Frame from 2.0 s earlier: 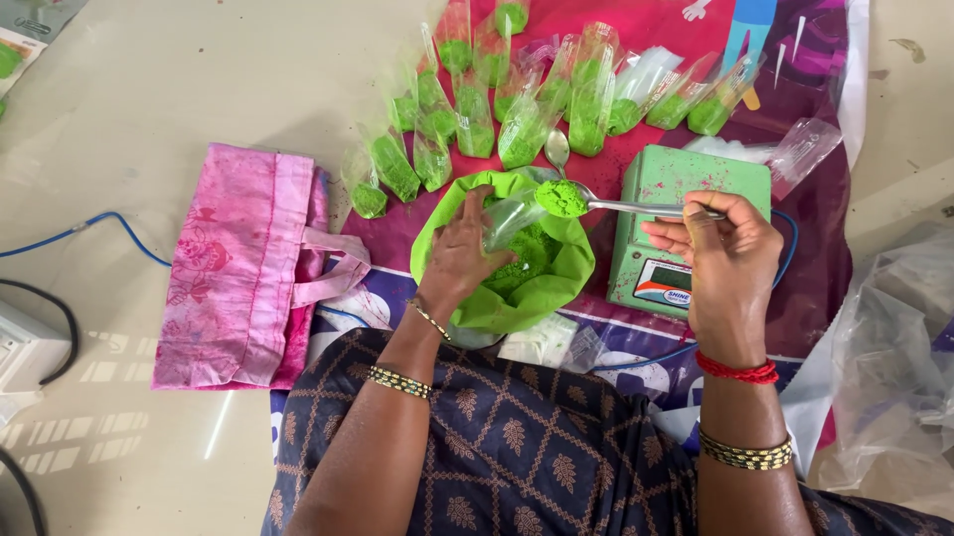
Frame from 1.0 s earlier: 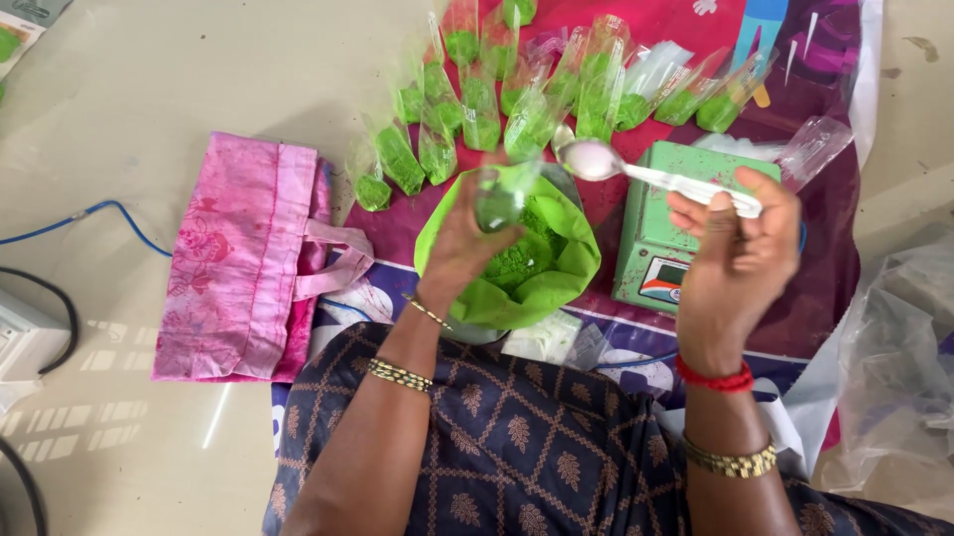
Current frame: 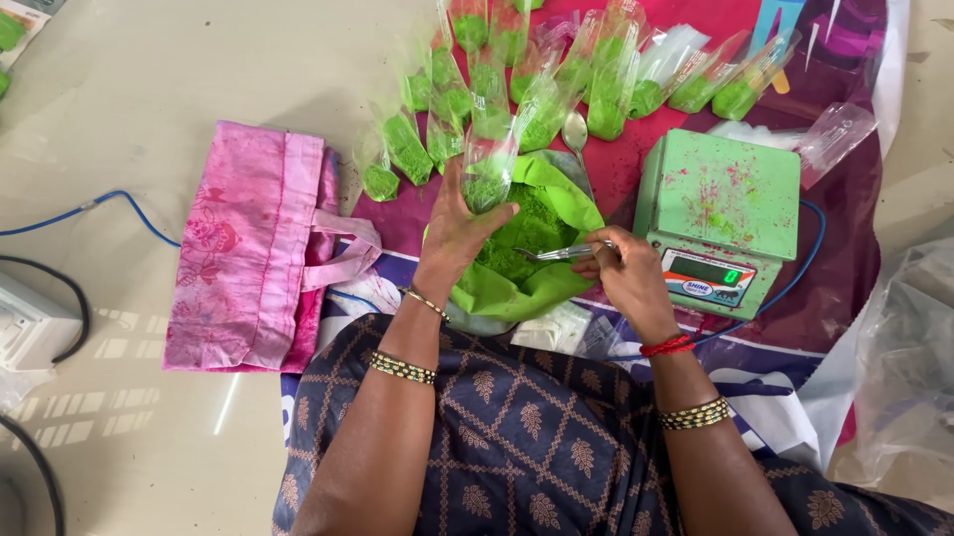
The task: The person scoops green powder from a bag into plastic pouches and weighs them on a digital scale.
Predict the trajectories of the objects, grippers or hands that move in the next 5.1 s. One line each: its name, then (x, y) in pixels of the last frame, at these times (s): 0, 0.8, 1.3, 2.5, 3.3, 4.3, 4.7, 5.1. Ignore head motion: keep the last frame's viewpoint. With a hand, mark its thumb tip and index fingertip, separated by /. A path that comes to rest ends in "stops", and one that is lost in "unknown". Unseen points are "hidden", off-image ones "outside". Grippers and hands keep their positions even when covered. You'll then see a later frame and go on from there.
long-handled metal spoon: (560, 252) (635, 192) (646, 192) (600, 203) (556, 247) (647, 192) (620, 195) (664, 162)
clear plastic pouch of green powder: (487, 174) (508, 188) (528, 199) (492, 180) (487, 174) (525, 206) (532, 212) (516, 197)
left hand: (517, 208)/(479, 153) (513, 230)/(487, 168) (524, 243)/(513, 180) (523, 218)/(492, 152) (516, 210)/(477, 145) (521, 251)/(508, 188) (540, 255)/(516, 184) (536, 240)/(506, 174)
right hand: (597, 244)/(586, 242) (713, 195)/(697, 190) (729, 186)/(716, 184) (651, 198)/(649, 180) (592, 235)/(585, 228) (733, 190)/(721, 184) (686, 191)/(677, 181) (731, 186)/(732, 173)

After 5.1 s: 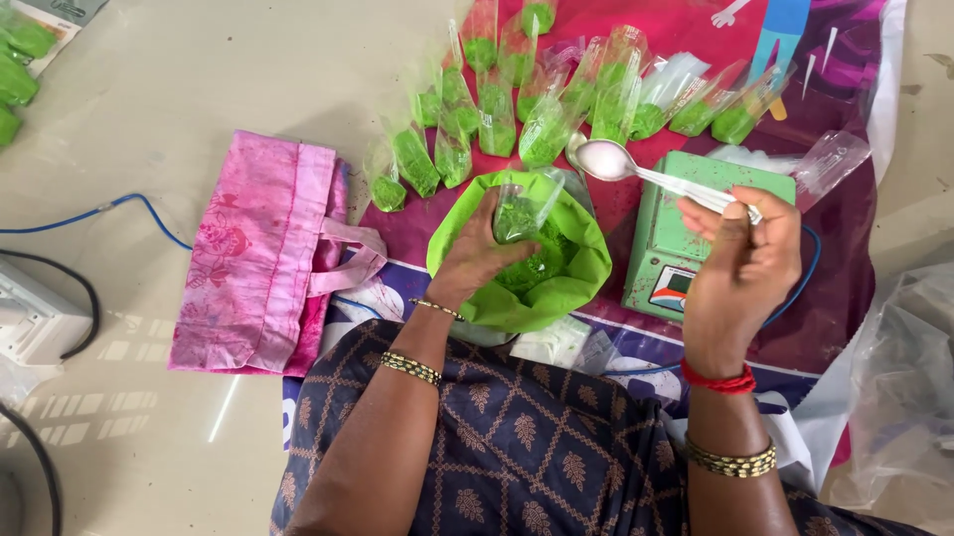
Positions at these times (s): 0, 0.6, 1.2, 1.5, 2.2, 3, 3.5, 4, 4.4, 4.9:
long-handled metal spoon: (663, 180) (540, 217) stops
clear plastic pouch of green powder: (522, 210) (548, 218) (633, 288) (630, 292) (649, 260) (652, 274) (633, 292) (659, 276) (641, 297) (682, 274)
left hand: (540, 252)/(512, 188) (563, 271)/(544, 202) (599, 305)/(601, 278) (593, 296)/(602, 297) (595, 287)/(595, 288) (596, 290)/(597, 285) (545, 260)/(552, 241) stops
right hand: (726, 205)/(726, 193) (627, 231)/(627, 183) (665, 316)/(645, 306) (666, 320)/(650, 301) (694, 301)/(684, 290) (685, 312)/(672, 292) (652, 321)/(635, 308) (671, 303)/(659, 291) (629, 331)/(636, 301) (693, 297)/(680, 288)

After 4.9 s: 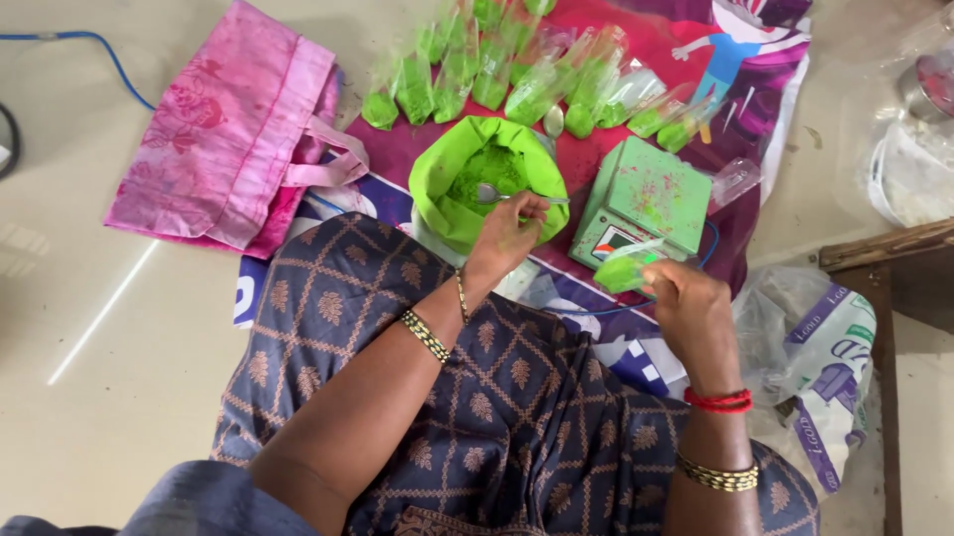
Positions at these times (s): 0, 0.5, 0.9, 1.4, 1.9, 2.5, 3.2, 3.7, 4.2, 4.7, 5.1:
long-handled metal spoon: (516, 197) (516, 197) (516, 197) (516, 197) (516, 197) (516, 197) (516, 197) (516, 197) (516, 197) (549, 208) (537, 190)
clear plastic pouch of green powder: (626, 268) (578, 282) (621, 272) (590, 286) (597, 289) (669, 230) (714, 200) stops
left hand: (536, 224)/(545, 209) (538, 224)/(545, 211) (542, 224)/(549, 212) (542, 222)/(548, 212) (542, 225)/(547, 213) (543, 225)/(551, 213) (547, 221)/(552, 212) (534, 223)/(537, 212) (456, 165)/(447, 146) (473, 191)/(462, 175) (481, 191)/(465, 179)
right hand: (657, 272)/(648, 264) (565, 301)/(586, 277) (644, 278)/(642, 276) (606, 280)/(600, 281) (610, 293)/(623, 275) (716, 224)/(705, 219) (738, 252)/(743, 241) (741, 296)/(740, 290) (672, 275)/(667, 265) (579, 208)/(589, 199) (559, 187)/(566, 168)

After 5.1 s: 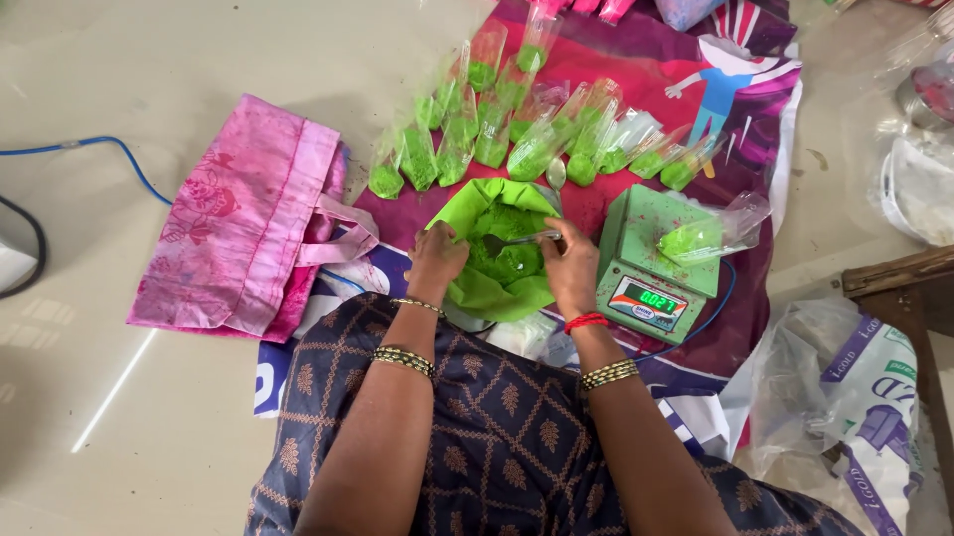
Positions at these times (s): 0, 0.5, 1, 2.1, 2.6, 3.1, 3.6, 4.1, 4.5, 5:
long-handled metal spoon: (522, 240) (523, 235) (537, 253) (829, 269) (791, 257) (803, 255) (763, 257) (557, 248) (521, 235) (543, 252)
left hand: (466, 246)/(451, 234) (466, 247)/(452, 236) (466, 246)/(452, 235) (448, 254)/(435, 238) (451, 256)/(436, 239) (451, 254)/(438, 238) (455, 250)/(441, 235) (469, 252)/(454, 239) stops
right hand: (542, 237)/(547, 218) (554, 234)/(547, 224) (563, 250)/(560, 243) (896, 298)/(898, 296) (842, 281)/(845, 269) (857, 283)/(861, 276) (827, 286)/(839, 277) (593, 258)/(594, 245) (563, 238)/(554, 226) (578, 249)/(573, 244)

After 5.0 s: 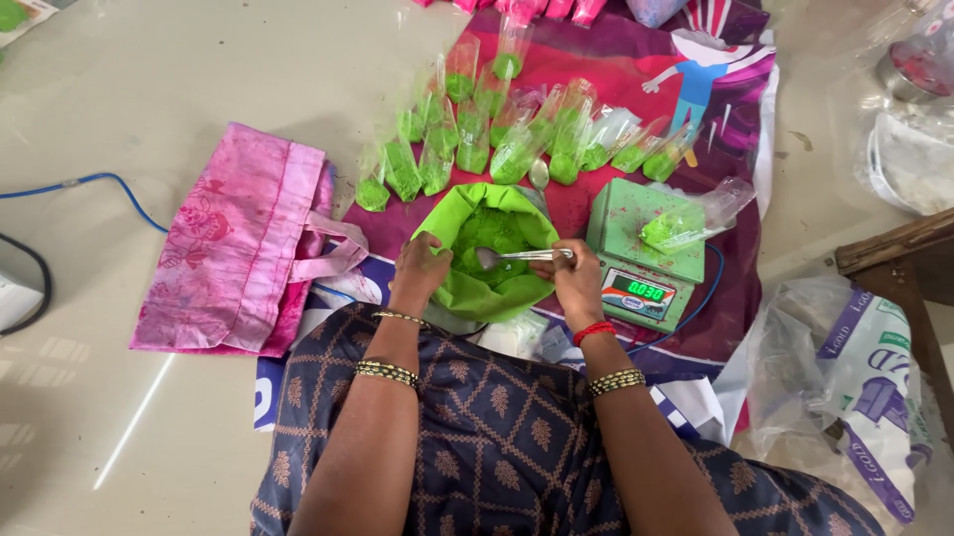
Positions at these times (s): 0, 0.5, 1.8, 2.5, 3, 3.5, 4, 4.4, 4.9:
long-handled metal spoon: (525, 255) (550, 262) (555, 265) (735, 237) (792, 245) (750, 236) (779, 236) (783, 236) (749, 231)
right hand: (554, 249)/(550, 245) (588, 263)/(584, 259) (592, 270)/(587, 266) (787, 261)/(783, 255) (846, 268)/(844, 265) (769, 260)/(770, 237) (833, 272)/(835, 265) (833, 282)/(836, 273) (799, 272)/(801, 265)

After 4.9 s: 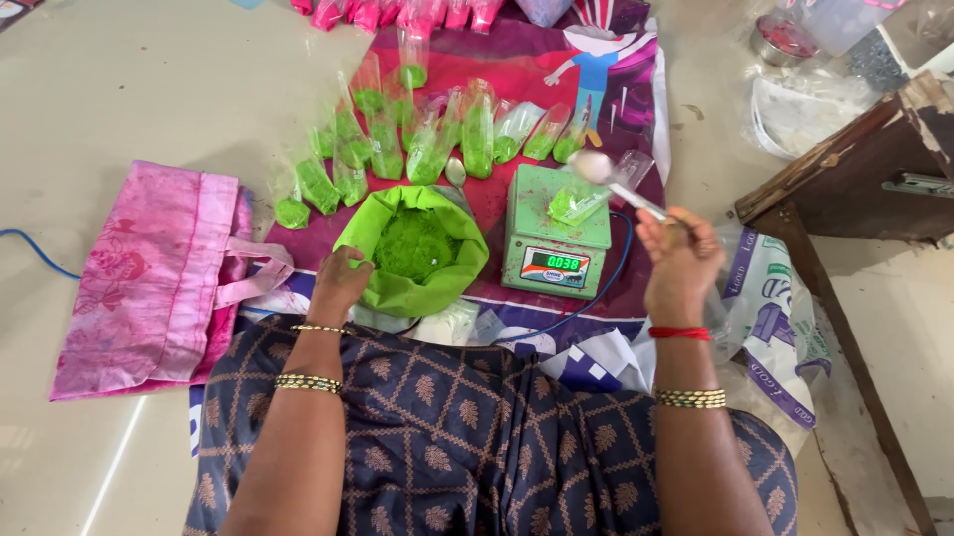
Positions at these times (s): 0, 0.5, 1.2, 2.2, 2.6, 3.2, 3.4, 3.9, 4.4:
long-handled metal spoon: (626, 192) (450, 236) (436, 252) (460, 253) (459, 248) (620, 186) (664, 184) (663, 200) (659, 196)
right hand: (672, 221)/(672, 214) (480, 240)/(473, 228) (468, 244)/(456, 239) (499, 252)/(494, 250) (500, 244)/(492, 244) (665, 200)/(662, 198) (713, 204)/(710, 201) (707, 209)/(703, 208) (701, 208)/(697, 201)

